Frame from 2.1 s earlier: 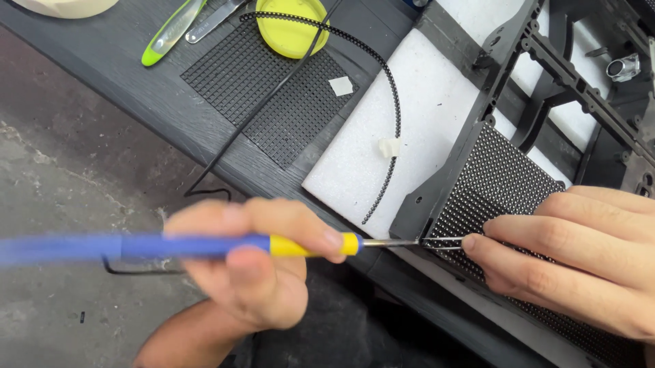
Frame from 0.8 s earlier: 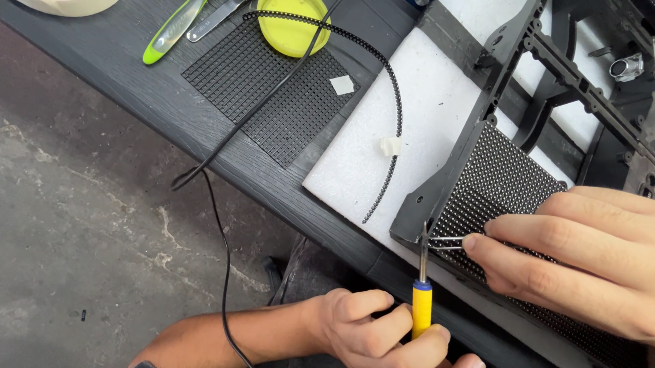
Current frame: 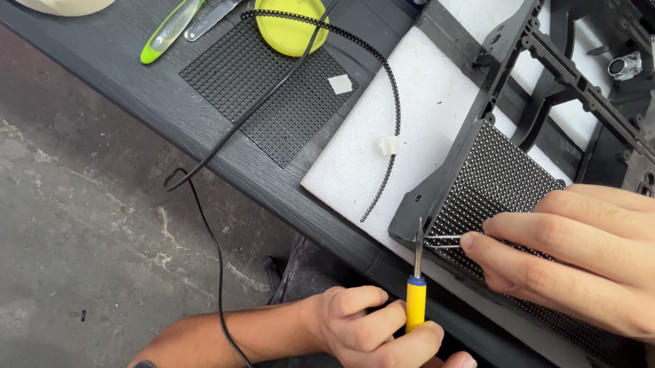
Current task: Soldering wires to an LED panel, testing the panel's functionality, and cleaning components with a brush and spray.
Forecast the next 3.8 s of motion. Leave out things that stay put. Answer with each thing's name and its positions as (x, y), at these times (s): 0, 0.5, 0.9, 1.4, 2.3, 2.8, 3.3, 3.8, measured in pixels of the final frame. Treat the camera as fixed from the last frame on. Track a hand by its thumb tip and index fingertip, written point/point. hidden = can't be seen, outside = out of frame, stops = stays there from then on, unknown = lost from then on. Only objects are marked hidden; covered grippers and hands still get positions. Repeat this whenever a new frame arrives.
blue and yellow soldering iron: (416, 319) (416, 320) (390, 313) (345, 277) (384, 238) (365, 245) (313, 288) (341, 250)
curved metal tweezers: (458, 241) (459, 242) (459, 242) (461, 241) (522, 219) (513, 213) (493, 234) (456, 209)
left hand: (471, 361)/(439, 325) (470, 360)/(438, 327) (426, 341)/(442, 336) (367, 314)/(376, 285) (435, 248)/(428, 228) (419, 250)/(412, 237) (319, 318)/(294, 301) (336, 263)/(342, 265)
right hand: (480, 269)/(467, 243) (482, 269)/(468, 243) (481, 270)/(468, 243) (484, 267)/(468, 240) (530, 220)/(506, 198) (509, 212)/(490, 195) (502, 238)/(487, 216) (468, 197)/(464, 197)

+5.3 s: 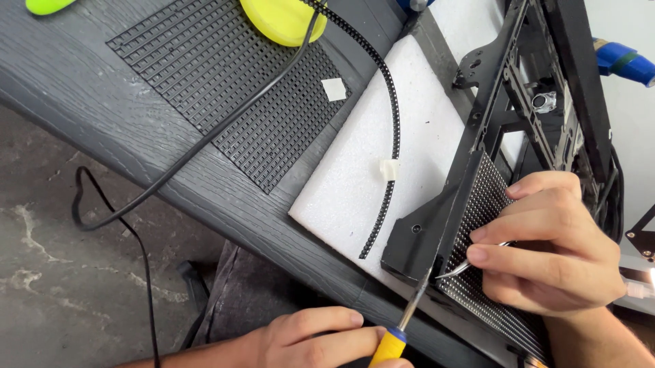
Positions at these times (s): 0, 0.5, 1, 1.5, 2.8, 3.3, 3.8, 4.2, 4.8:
blue and yellow soldering iron: (387, 351) (402, 349) (408, 351) (411, 351) (421, 340) (307, 359) (310, 282) (354, 206) (374, 204)
curved metal tweezers: (475, 259) (477, 260) (487, 271) (483, 278) (487, 273) (487, 276) (486, 274) (490, 263) (508, 282)
left hand: (392, 352)/(409, 362) (402, 355)/(428, 358) (403, 361)/(432, 359) outside/(438, 363) outside/(446, 355) outside/(301, 344) (344, 306)/(326, 237) (399, 232)/(385, 190) (416, 227)/(392, 183)
right hand: (484, 242)/(477, 252) (484, 246)/(478, 254) (493, 263)/(489, 264) (489, 275)/(482, 271) (492, 279)/(486, 267) (494, 273)/(488, 269) (494, 261)/(488, 268) (499, 249)/(493, 256) (509, 290)/(503, 280)

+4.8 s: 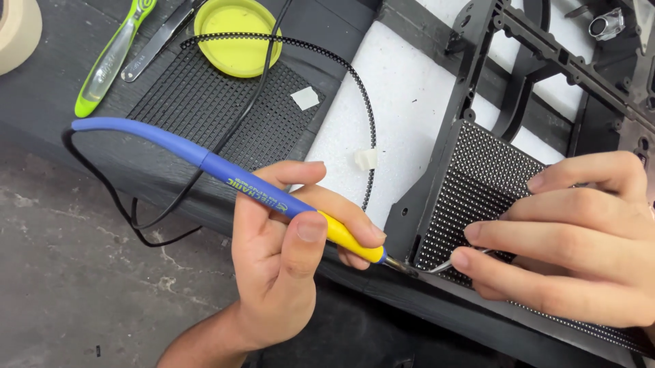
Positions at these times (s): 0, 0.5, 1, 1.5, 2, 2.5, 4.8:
blue and yellow soldering iron: (281, 202) (295, 199) (295, 191) (293, 188) (295, 186) (252, 252) (421, 348)
left hand: (309, 217)/(314, 180) (325, 221)/(332, 174) (326, 211)/(328, 165) (326, 211)/(322, 176) (324, 208)/(321, 169) (260, 257)/(273, 235) (438, 356)/(451, 351)
right hand: (471, 266)/(459, 255) (483, 277)/(467, 259) (484, 278)/(467, 260) (489, 277)/(472, 258) (489, 275)/(469, 255) (483, 276)/(470, 253) (487, 276)/(462, 247)

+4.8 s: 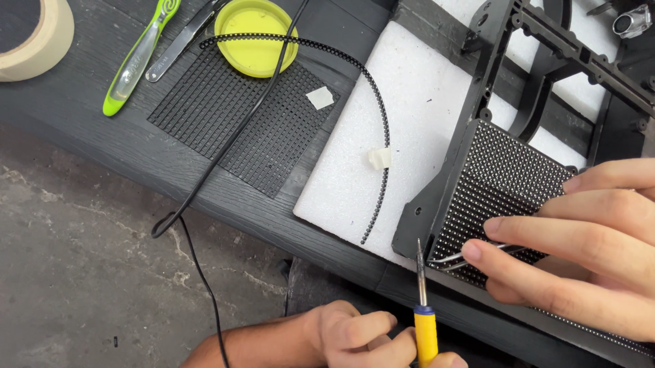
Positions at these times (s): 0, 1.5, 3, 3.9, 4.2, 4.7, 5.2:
blue and yellow soldering iron: (427, 348) (416, 335) (363, 318) (451, 305) (463, 323) (486, 341) (374, 321)
curved metal tweezers: (475, 256) (476, 255) (484, 258) (519, 227) (521, 226) (516, 222) (512, 213)
left hand: (444, 357)/(457, 352) (426, 357)/(447, 338) (388, 335)/(392, 307) (444, 278)/(439, 258) (451, 284)/(432, 257) (461, 296)/(433, 255) (353, 284)/(339, 298)
right hand: (494, 277)/(469, 247) (493, 274)/(467, 246) (496, 277)/(475, 250) (535, 262)/(513, 213) (537, 240)/(519, 210) (532, 199)/(516, 208) (530, 187)/(516, 193)

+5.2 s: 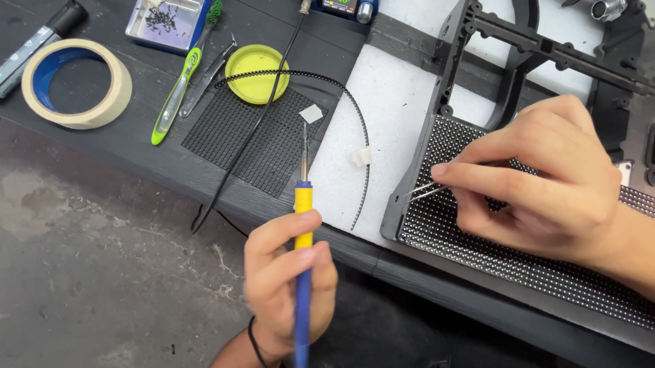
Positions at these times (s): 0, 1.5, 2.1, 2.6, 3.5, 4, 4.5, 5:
blue and yellow soldering iron: (304, 256) outside outside outside outside stops
curved metal tweezers: (442, 186) (414, 159) (416, 162) (416, 161) (486, 362) (275, 151) (288, 132) (284, 138)
left hand: (319, 251)/(301, 257) outside outside outside outside (274, 278)/(273, 281) (330, 216)/(328, 207) outside
right hand: (456, 164)/(440, 169) (490, 266)/(481, 244) (493, 298)/(485, 272) (494, 292)/(488, 266) outside unknown

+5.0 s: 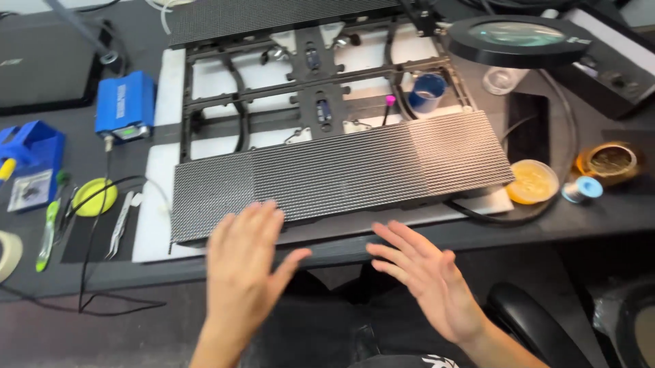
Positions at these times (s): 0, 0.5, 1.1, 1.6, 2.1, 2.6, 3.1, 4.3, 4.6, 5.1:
long black LED panel: (343, 174) (354, 173) (355, 170) (347, 171) (333, 182) (319, 186) (319, 186) (313, 185) (325, 187) (324, 185)
left hand: (307, 249)/(279, 214) (344, 205)/(347, 184) (351, 205)/(355, 195) (326, 215)/(337, 204) (307, 227)/(312, 221) (303, 224)/(310, 225) (306, 228)/(314, 220) (305, 230)/(314, 222) (304, 230)/(312, 220) (322, 229)/(319, 221)
right hand: (450, 255)/(391, 225) (433, 207)/(381, 202) (421, 185)/(373, 168) (408, 191)/(348, 170) (378, 216)/(324, 175) (367, 223)/(317, 199) (360, 228)/(317, 184) (346, 221)/(306, 188) (362, 213)/(319, 191) (382, 312)/(379, 299)

